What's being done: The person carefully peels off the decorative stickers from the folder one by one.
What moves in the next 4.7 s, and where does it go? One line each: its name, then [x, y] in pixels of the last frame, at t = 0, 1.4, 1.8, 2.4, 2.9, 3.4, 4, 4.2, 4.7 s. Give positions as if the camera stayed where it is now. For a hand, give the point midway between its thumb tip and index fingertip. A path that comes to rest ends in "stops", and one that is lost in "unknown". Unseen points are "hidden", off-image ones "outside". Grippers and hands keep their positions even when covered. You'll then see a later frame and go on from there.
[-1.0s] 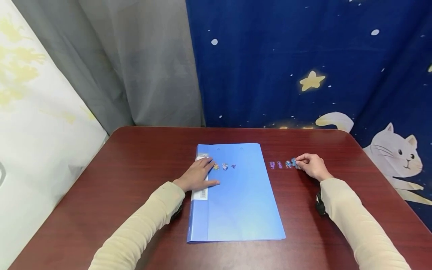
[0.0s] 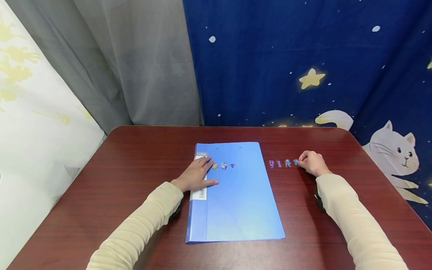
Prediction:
right hand: [297, 163] [285, 161] [253, 159] [232, 164] [229, 164] stops

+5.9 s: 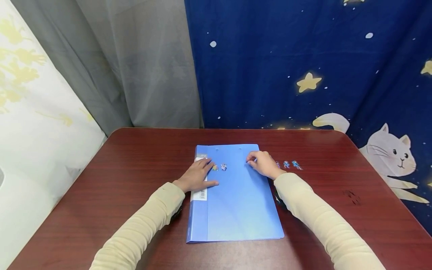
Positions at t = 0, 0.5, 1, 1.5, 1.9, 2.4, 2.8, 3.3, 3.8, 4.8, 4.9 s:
small purple sticker: [246, 163] [267, 159] [287, 161] [295, 161] [302, 163] stops
right hand: [244, 162] [264, 158] [286, 160] [294, 161] [300, 162] [303, 164] [302, 164] [302, 165] [280, 157] [222, 164] [222, 164]

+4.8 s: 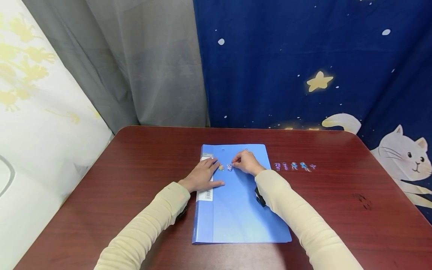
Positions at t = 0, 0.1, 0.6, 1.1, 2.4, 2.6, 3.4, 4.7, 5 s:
white and purple character sticker: [229, 167] [229, 167] [229, 168] [229, 167] [230, 169] [233, 170] [276, 167] [322, 166] [321, 167]
right hand: [229, 164] [228, 164] [227, 165] [227, 166] [226, 169] [230, 168] [272, 164] [321, 163] [321, 164]

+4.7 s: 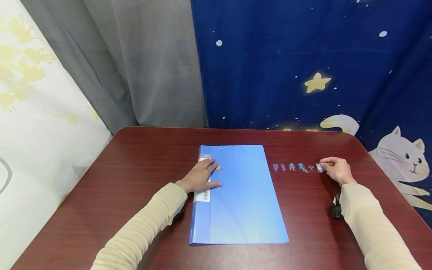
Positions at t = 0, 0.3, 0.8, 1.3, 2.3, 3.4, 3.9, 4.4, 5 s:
right hand: [319, 164] [319, 165] [317, 166] [317, 167] [316, 169] [218, 164] [214, 166] stops

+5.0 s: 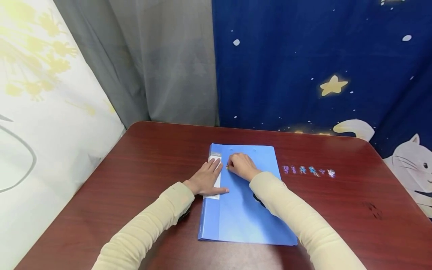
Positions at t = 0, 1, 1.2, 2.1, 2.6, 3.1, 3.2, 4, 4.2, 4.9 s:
yellow character sticker: [228, 167] [229, 170] [232, 170] [281, 177] [289, 179] stops
right hand: [225, 167] [225, 169] [228, 170] [278, 174] [286, 176] [287, 178] [287, 178] [285, 180] [286, 181] [251, 195]

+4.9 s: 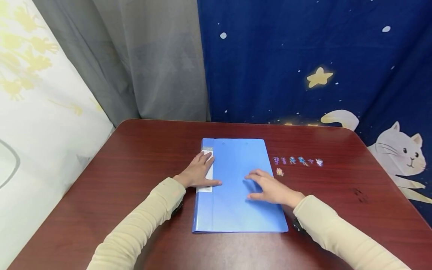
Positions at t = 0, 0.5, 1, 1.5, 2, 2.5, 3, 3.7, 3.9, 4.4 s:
blue folder: [238, 184] [238, 184] [238, 184] [237, 184] [240, 187] [238, 186] [238, 182] [244, 172] [250, 166] hidden
left hand: [213, 170] [210, 170] [197, 177] [199, 177] [204, 178] [199, 184] [202, 192] [227, 183] [236, 188] unknown
right hand: [243, 188] [238, 201] unknown

